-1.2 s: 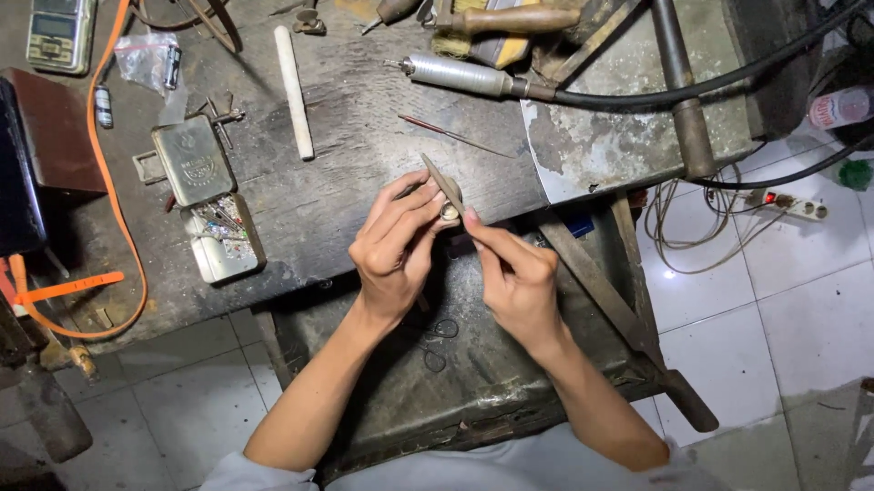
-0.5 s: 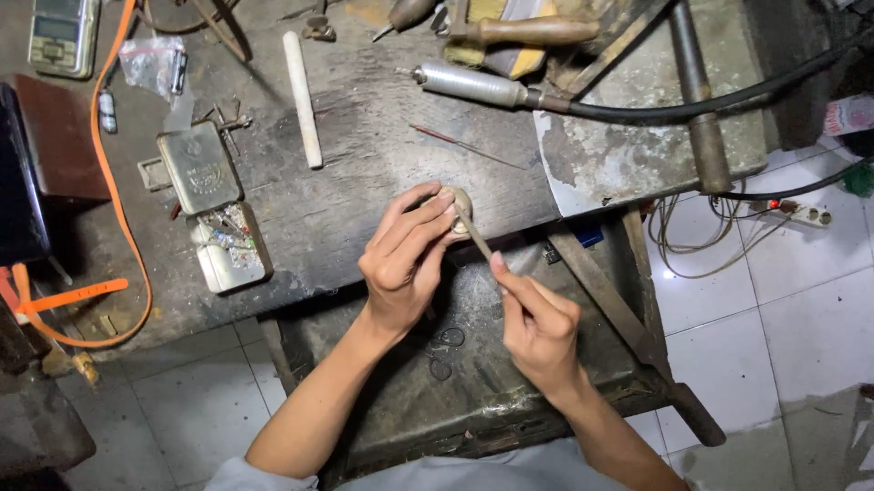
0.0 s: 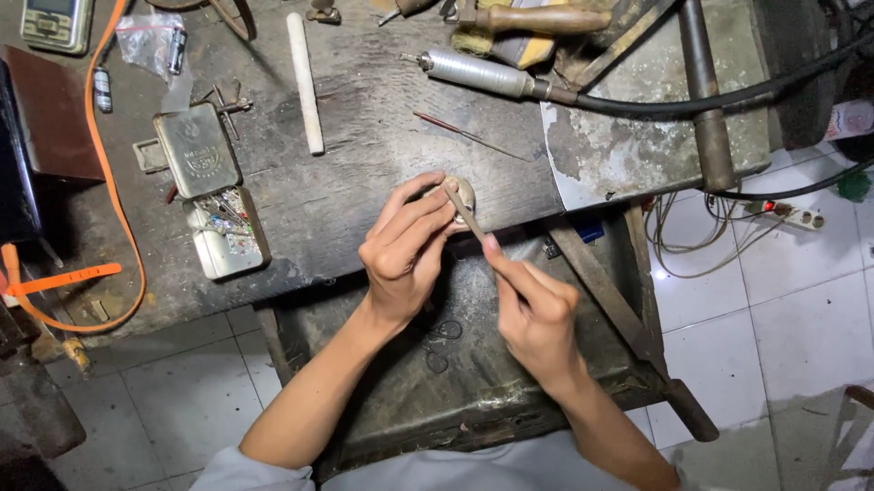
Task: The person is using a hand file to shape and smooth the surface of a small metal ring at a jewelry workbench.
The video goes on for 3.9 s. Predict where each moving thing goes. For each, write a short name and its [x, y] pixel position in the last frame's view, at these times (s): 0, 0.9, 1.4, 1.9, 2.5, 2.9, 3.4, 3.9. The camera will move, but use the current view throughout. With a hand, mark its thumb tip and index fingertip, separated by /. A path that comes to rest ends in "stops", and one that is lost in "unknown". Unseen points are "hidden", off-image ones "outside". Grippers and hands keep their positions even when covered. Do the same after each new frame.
flat metal hand file: [467, 217] [467, 213] [456, 191] [449, 182] [468, 222] [465, 204] [470, 222] [477, 232]
right hand: [504, 271]/[481, 250] [501, 267]/[480, 247] [495, 250]/[473, 233] [490, 245]/[468, 227] [503, 277]/[483, 258] [499, 264]/[478, 245] [505, 276]/[483, 256] [507, 284]/[488, 266]

